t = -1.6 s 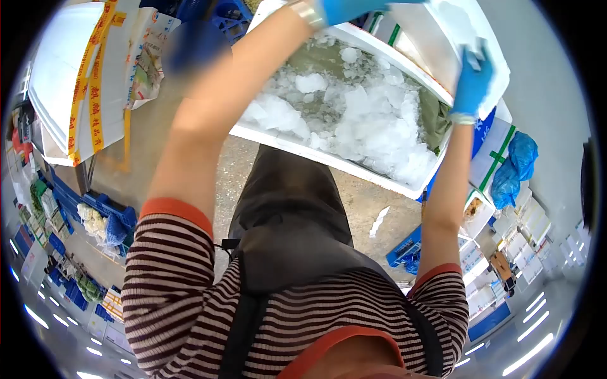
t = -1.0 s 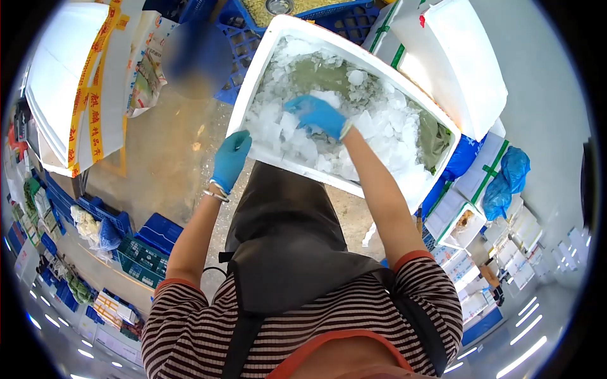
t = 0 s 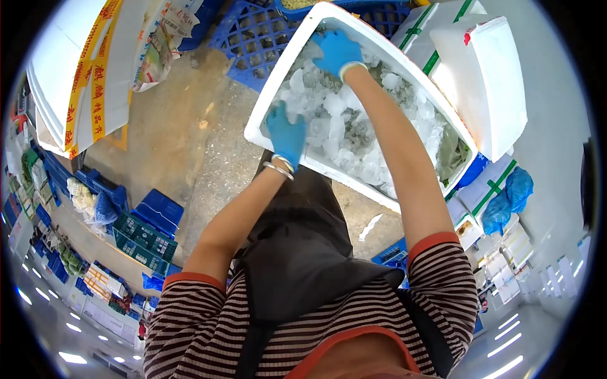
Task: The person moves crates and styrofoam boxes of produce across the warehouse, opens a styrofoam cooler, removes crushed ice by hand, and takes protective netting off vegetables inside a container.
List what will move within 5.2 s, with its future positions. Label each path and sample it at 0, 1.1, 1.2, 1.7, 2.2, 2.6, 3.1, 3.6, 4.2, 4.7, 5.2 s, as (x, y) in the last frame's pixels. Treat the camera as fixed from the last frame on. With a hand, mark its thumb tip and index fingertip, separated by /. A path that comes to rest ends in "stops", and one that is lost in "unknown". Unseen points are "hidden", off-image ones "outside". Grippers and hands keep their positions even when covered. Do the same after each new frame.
olive green cloth: (360, 112) (360, 112) (360, 112) (362, 107) (360, 108) (363, 107) (374, 121) (400, 142) (394, 147) (398, 143) (394, 142)
pile of crushed ice: (358, 123) (367, 114) (366, 115) (364, 112) (366, 117) (370, 116) (392, 126) (421, 155) (396, 150) (408, 159) (404, 152)
left hand: (305, 116)/(285, 100) (283, 98)/(277, 103) (298, 99)/(296, 102) (310, 175)/(309, 167) (261, 159)/(260, 147) (316, 131)/(321, 114) (307, 120)/(313, 104) (361, 134)/(370, 106) (363, 119)/(365, 116) (363, 118)/(364, 114) (360, 117)/(360, 113)
right hand: (320, 51)/(322, 40) (295, 77)/(292, 65) (303, 103)/(294, 92) (277, 124)/(276, 121) (293, 129)/(297, 126) (331, 103)/(323, 98) (342, 52)/(337, 50) (370, 137)/(370, 132) (436, 173)/(439, 177) (434, 206)/(434, 216) (433, 185)/(431, 192)

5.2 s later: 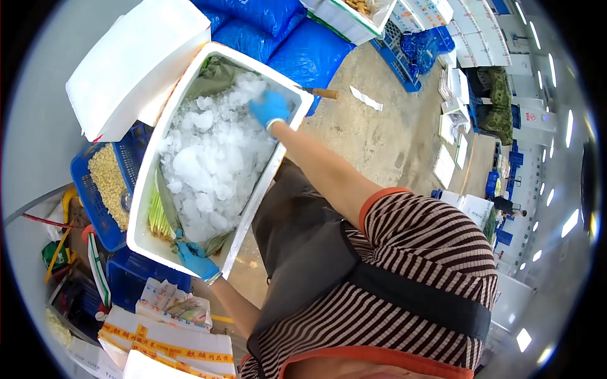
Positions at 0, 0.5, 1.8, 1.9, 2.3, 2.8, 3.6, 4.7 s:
olive green cloth: (216, 156) (216, 151) (217, 149) (214, 149) (216, 148) (203, 156) (186, 188) (185, 175)
pile of crushed ice: (216, 156) (216, 156) (217, 155) (217, 155) (217, 155) (217, 155) (203, 176) hidden
left hand: (179, 242)/(180, 233) (180, 241)/(180, 232) (177, 240)/(179, 233) (176, 241)/(178, 234) (177, 240)/(178, 232) (175, 240)/(179, 236) (164, 264)/(169, 255) (197, 188)/(200, 186)
right hand: (250, 104)/(266, 95) (247, 99)/(265, 100) (289, 104)/(290, 105) (290, 102)/(289, 103) (277, 85)/(275, 80) (212, 67)/(218, 64) (219, 71)/(217, 73) (153, 142)/(143, 122)

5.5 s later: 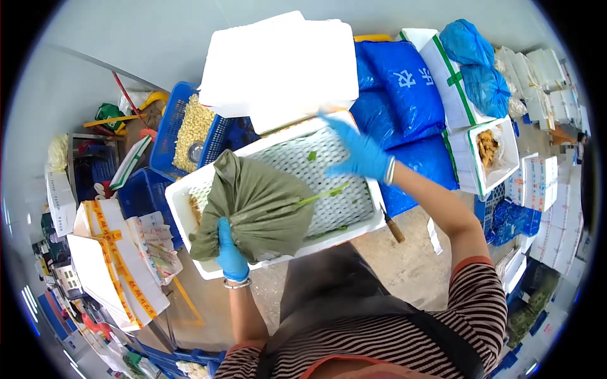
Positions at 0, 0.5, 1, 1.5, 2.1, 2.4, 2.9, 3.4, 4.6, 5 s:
white styrofoam lid: (280, 66) (280, 66) (280, 66) (280, 66) (280, 66) (282, 64) (289, 71) (290, 75) (336, 68) (435, 132)
olive green cloth: (256, 208) (239, 116) (279, 64) (271, 53) (273, 54) (277, 52) (286, 59) (285, 66) (360, 71) (454, 141)
pile of crushed ice: hidden (205, 176) (249, 91) (244, 67) (260, 65) (255, 57) (269, 62) (271, 62) (359, 64) (459, 136)
left hand: (219, 224)/(215, 214) (179, 70)/(189, 49) (266, 34)/(257, 37) (261, 12)/(252, 15) (248, 55)/(247, 53) (223, 51)/(215, 34) (207, 85)/(210, 82) (217, 85)/(212, 67) (265, 56)/(263, 54) (390, 86)/(387, 84)
right hand: (328, 171)/(326, 116) (291, 151)/(305, 119) (302, 68)/(322, 58) (259, 90)/(244, 72) (281, 76)/(278, 57) (340, 46)/(353, 35) (357, 64)/(353, 66) (340, 89)/(343, 85) (404, 97)/(402, 99) (473, 188)/(470, 186)

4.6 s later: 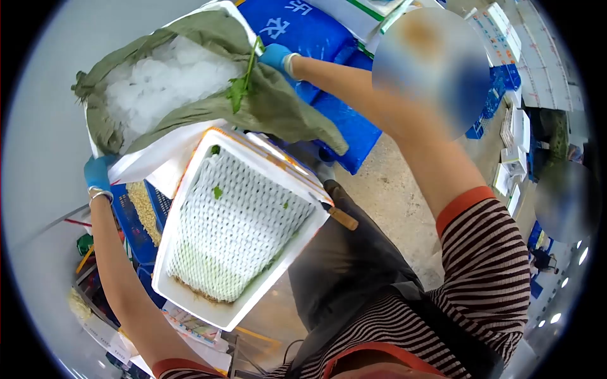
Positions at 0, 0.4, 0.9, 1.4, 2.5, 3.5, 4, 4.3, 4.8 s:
white styrofoam lid: (175, 95) (325, 65) (451, 247) (437, 298) (497, 269) (532, 235) (534, 235) (533, 243) (531, 253)
olive green cloth: (185, 85) (344, 62) (458, 256) (439, 303) (499, 269) (533, 236) (535, 235) (534, 244) (532, 253)
pile of crushed ice: (171, 85) (341, 55) (459, 260) (436, 310) (498, 274) (533, 237) (535, 235) (534, 244) (532, 254)
left hand: (108, 156)/(109, 153) (218, 73)/(218, 72) (457, 214)/(457, 201) (480, 273)/(480, 268) (533, 242)/(532, 242) (547, 214)/(547, 210) (548, 216)/(547, 212) (547, 227)/(547, 224) (546, 238)/(546, 235)
right hand: (254, 62)/(257, 64) (418, 96)/(414, 94) (446, 315)/(445, 312) (401, 344)/(400, 341) (473, 302)/(472, 300) (534, 260)/(531, 262) (537, 258)/(534, 260) (535, 264)/(532, 266) (532, 272)/(529, 273)

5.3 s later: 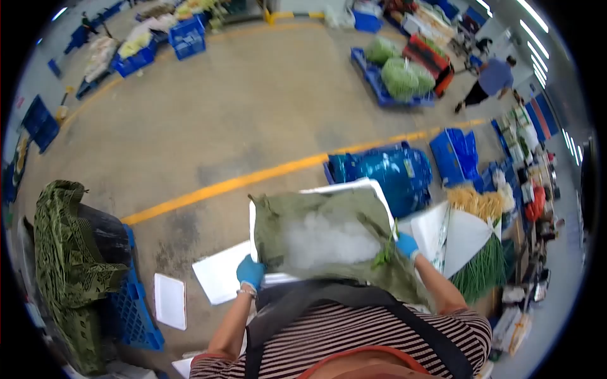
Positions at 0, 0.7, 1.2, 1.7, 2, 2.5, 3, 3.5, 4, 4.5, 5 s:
white styrofoam lid: (322, 235) (287, 194) (293, 175) stops
olive green cloth: (327, 237) (290, 189) (293, 176) stops
pile of crushed ice: (329, 241) (286, 187) (291, 174) stops
left hand: (261, 262)/(250, 255) (257, 196)/(252, 196) (278, 210)/(269, 208) (293, 189)/(290, 191) (255, 170)/(253, 171) (156, 180)/(158, 182) (207, 56)/(209, 57) (193, 64)/(194, 66) (215, 49)/(216, 52) (221, 62)/(220, 66) (265, 46)/(265, 50)
right hand: (391, 239)/(391, 236) (324, 182)/(326, 184) (325, 191)/(328, 190) (348, 210)/(346, 213) (348, 183)/(346, 186) (285, 151)/(285, 156) (271, 120)/(270, 126) (264, 105)/(263, 109) (238, 84)/(238, 91) (243, 87)/(242, 95) (279, 101)/(278, 106)

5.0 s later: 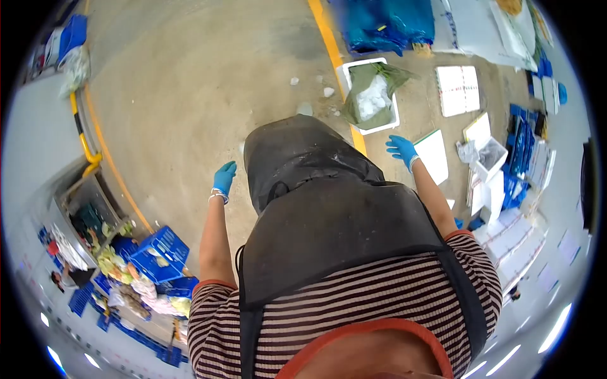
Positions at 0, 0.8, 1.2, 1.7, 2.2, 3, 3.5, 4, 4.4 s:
left hand: (235, 166)/(236, 164) (250, 90)/(249, 92) (242, 25)/(243, 27) (266, 19)/(266, 23) (288, 22)/(286, 24) (268, 85)/(266, 88) (355, 32)/(350, 33) (376, 109)/(369, 108) (479, 158)/(473, 155)
right hand: (394, 138)/(390, 137) (385, 172)/(379, 172) (384, 136)/(377, 136) (361, 151)/(353, 151) (387, 160)/(381, 159) (402, 135)/(396, 134) (383, 179)/(376, 179) (401, 222)/(399, 219) (474, 234)/(471, 231)

